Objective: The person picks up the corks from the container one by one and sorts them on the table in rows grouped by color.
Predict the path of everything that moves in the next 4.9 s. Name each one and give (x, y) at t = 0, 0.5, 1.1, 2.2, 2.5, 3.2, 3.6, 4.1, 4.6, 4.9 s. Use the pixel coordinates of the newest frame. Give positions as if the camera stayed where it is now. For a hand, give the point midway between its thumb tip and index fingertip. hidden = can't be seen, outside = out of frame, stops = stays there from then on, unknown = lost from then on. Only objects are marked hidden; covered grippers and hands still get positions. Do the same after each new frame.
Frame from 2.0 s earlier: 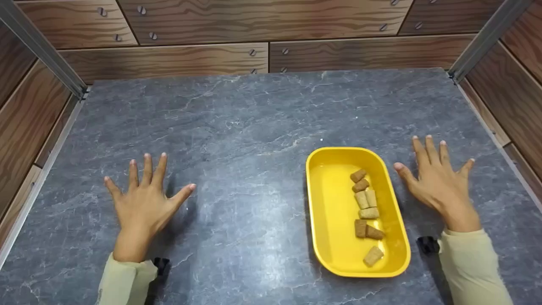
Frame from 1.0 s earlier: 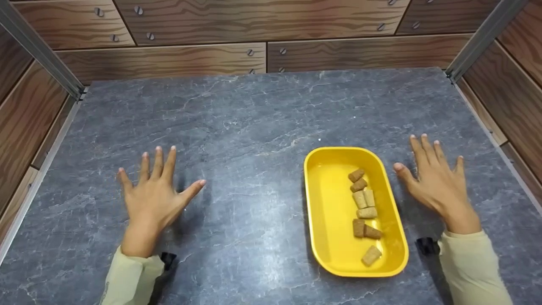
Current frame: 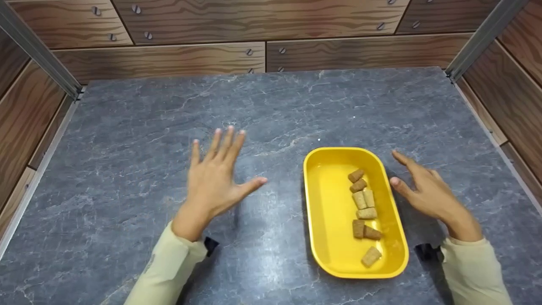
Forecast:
dark brown cork: (357, 229) (357, 229) (357, 229) (357, 229) (358, 228) (359, 228) (356, 227) (335, 208) (294, 186) (280, 186)
left hand: (263, 159) (317, 174) (367, 207) (368, 232) (365, 235) (362, 235) (361, 235) (342, 215) (303, 193) (290, 191)
right hand: (395, 168) (390, 177) stops

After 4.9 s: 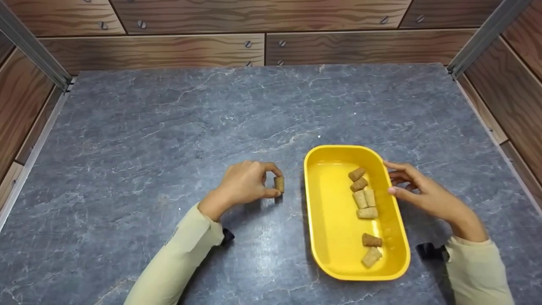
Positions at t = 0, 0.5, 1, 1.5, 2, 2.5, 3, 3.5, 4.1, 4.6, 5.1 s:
left hand: (290, 189) (286, 188) (285, 188) (290, 183) (325, 197) (368, 226) (386, 246) (385, 255) (376, 259) stops

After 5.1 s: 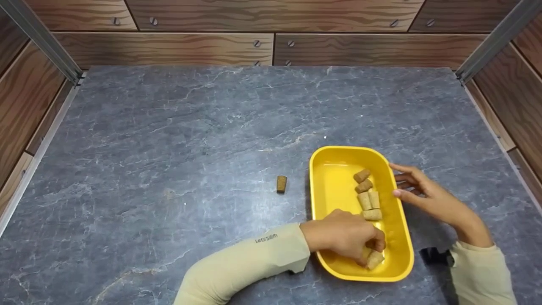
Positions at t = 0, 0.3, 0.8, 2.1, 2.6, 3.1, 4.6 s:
light tan cork: (374, 259) (378, 257) (382, 245) (286, 213) (280, 223) (280, 227) hidden
left hand: (376, 261) (379, 260) (384, 248) (293, 217) (286, 226) (286, 230) (352, 226)

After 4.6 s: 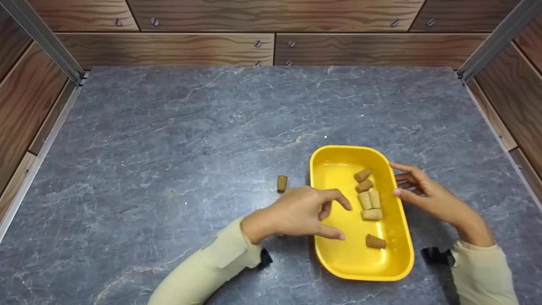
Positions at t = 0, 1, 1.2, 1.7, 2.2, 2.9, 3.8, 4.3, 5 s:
dark brown cork: (375, 241) (375, 241) (375, 241) (377, 242) (377, 243) (372, 243) (387, 248) stops
left hand: (352, 225) (382, 239) (380, 241) (377, 244) (376, 245) (378, 243) (389, 254) (391, 256) (391, 251)

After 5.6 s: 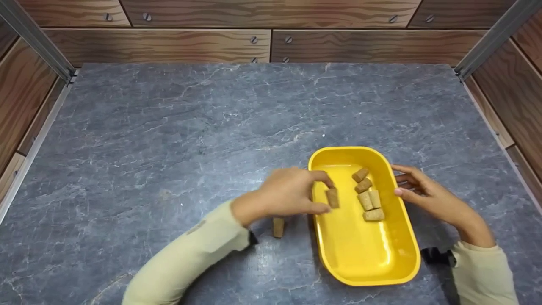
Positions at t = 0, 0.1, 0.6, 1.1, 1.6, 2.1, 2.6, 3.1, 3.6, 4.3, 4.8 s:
dark brown cork: (333, 198) (318, 191) (271, 177) (255, 178) (252, 184) stops
left hand: (338, 203) (325, 197) (280, 182) (263, 185) (259, 188) (261, 185) (269, 175) (311, 175) (358, 188) (386, 213) (381, 219)

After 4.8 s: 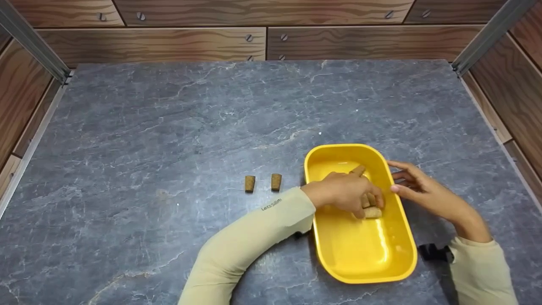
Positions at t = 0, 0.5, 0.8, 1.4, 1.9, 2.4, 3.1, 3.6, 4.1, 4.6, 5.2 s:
light tan cork: (372, 213) (370, 212) (369, 206) (332, 183) (293, 187) (257, 201) (244, 222) stops
left hand: (379, 217) (383, 215) (371, 210) (337, 190) (299, 194) (266, 207) (252, 225) (253, 227) (255, 224) (274, 200) (330, 184)

